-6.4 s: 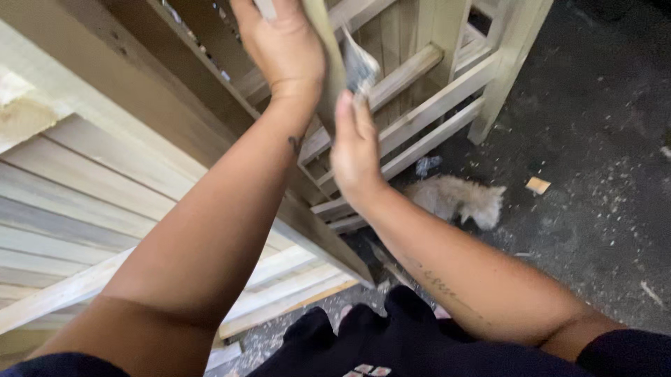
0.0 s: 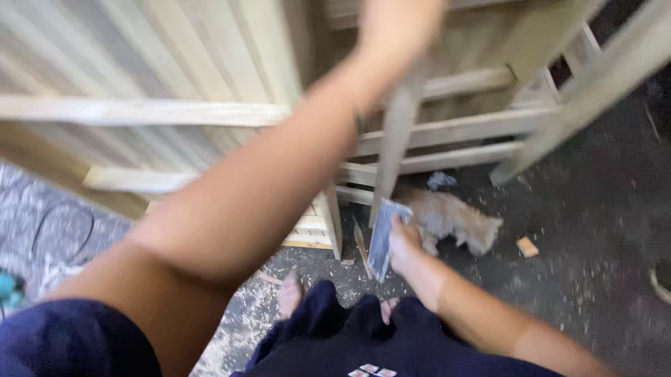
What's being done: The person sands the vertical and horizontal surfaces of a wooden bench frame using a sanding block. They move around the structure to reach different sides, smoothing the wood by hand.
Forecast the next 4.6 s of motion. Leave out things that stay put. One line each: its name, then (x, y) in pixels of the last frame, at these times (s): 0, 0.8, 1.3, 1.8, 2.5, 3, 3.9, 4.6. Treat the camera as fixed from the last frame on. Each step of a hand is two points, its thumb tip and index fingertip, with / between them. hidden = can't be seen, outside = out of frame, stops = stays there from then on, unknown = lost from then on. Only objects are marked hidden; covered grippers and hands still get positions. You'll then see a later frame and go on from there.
dark sanding block: (385, 237) (34, 283) outside outside outside outside outside outside
right hand: (397, 213)/(388, 217) (48, 246)/(46, 245) outside outside outside outside outside outside

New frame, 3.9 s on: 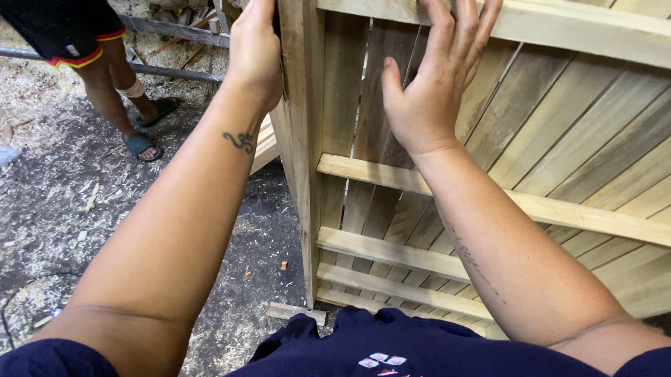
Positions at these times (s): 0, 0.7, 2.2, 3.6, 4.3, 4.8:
dark sanding block: (277, 26) (287, 94) (269, 37) (276, 69) (281, 50) (307, 145)
left hand: outside (289, 54)/(296, 50) (283, 44)/(303, 58) (277, 93)/(291, 81) (292, 77)/(294, 59) (331, 148)/(300, 128)
right hand: (387, 57)/outside (393, 55)/(436, 4) (398, 66)/(440, 4) (404, 57)/(448, 1) (407, 61)/(443, 3) (410, 61)/(448, 4)

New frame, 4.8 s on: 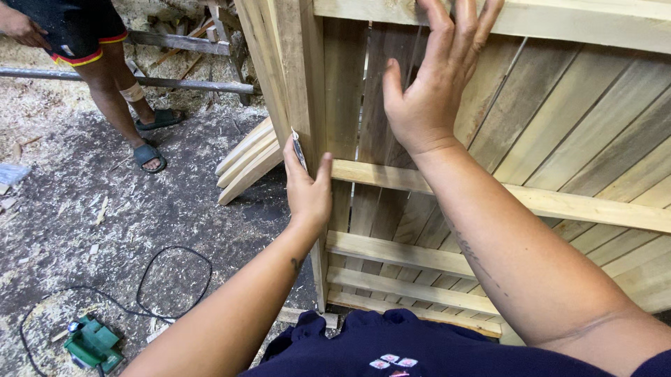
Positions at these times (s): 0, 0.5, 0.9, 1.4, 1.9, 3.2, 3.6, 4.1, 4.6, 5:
dark sanding block: (299, 151) (285, 61) (280, 92) (270, 108) (293, 157) (283, 223) (287, 178) (334, 38) (312, 102) (318, 127)
left hand: (323, 153)/(292, 134) (299, 86)/(281, 61) (294, 114)/(279, 99) (284, 135)/(280, 120) (303, 158)/(290, 147) (276, 221)/(278, 216) (271, 178)/(273, 173) (266, 37)/(291, 34) (279, 32)/(315, 37) (278, 33)/(311, 31)
right hand: (394, 62)/(425, 5) (396, 65)/(433, 6) (397, 73)/(425, 7) (394, 70)/(431, 9) (394, 70)/(431, 10) (390, 69)/(417, 1) (322, 169)/(342, 109) (329, 76)/(333, 39) (309, 132)/(316, 86) (318, 155)/(314, 151)

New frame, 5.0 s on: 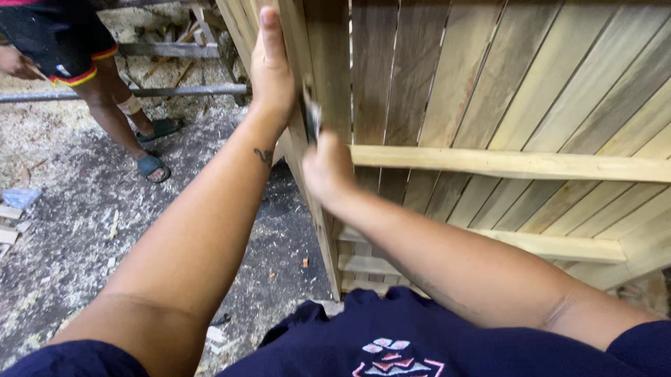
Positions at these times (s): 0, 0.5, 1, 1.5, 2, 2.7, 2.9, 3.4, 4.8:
dark sanding block: (311, 117) (316, 98) (296, 11) (296, 30) (305, 32) (336, 167) (336, 173) (255, 101) hidden
left hand: (263, 24)/(297, 20) (263, 22)/(296, 27) (267, 18)/(318, 37) (269, 16)/(316, 28) (273, 15)/(316, 22) (291, 23)/(285, 14) (290, 127)/(285, 119) (242, 67)/(242, 50) outside/(293, 1)
right hand: (314, 146)/(310, 142) (318, 132)/(316, 129) (301, 60)/(296, 40) (306, 81)/(302, 55) (311, 85)/(311, 50) (341, 186)/(336, 168) (346, 171)/(341, 161) unknown

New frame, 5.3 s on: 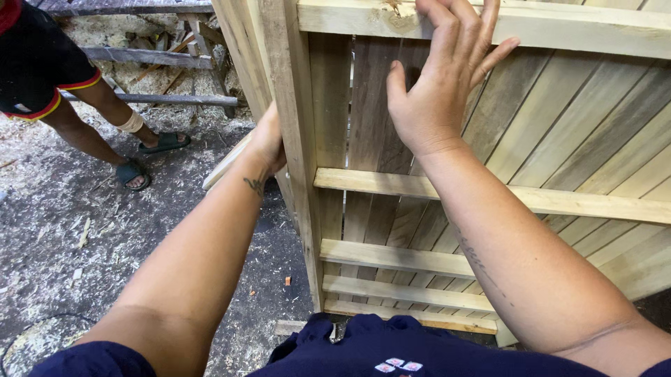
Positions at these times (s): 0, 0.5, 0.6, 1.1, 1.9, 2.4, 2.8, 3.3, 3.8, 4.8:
dark sanding block: hidden hidden hidden (275, 147) (283, 61) (282, 68) (284, 120) (279, 128) (286, 168) (218, 177)
slatted wooden bench frame: (524, 200) (524, 200) (518, 197) (472, 187) (471, 189) (464, 186) (462, 186) (461, 185) (466, 187) (482, 185)
left hand: (287, 87)/(309, 88) (292, 94)/(306, 106) (278, 83)/(299, 102) (270, 135)/(292, 134) (262, 67)/(286, 65) (255, 70)/(284, 62) (272, 127)/(291, 127) (276, 137)/(292, 133) (282, 172)/(297, 170) (177, 178)/(211, 161)
right hand: (400, 62)/(426, 11) (398, 63)/(430, 10) (397, 62)/(432, 7) (386, 62)/(430, 3) (395, 63)/outside (396, 66)/outside (399, 68)/(452, 1) (401, 67)/outside (399, 62)/outside (391, 61)/(427, 5)

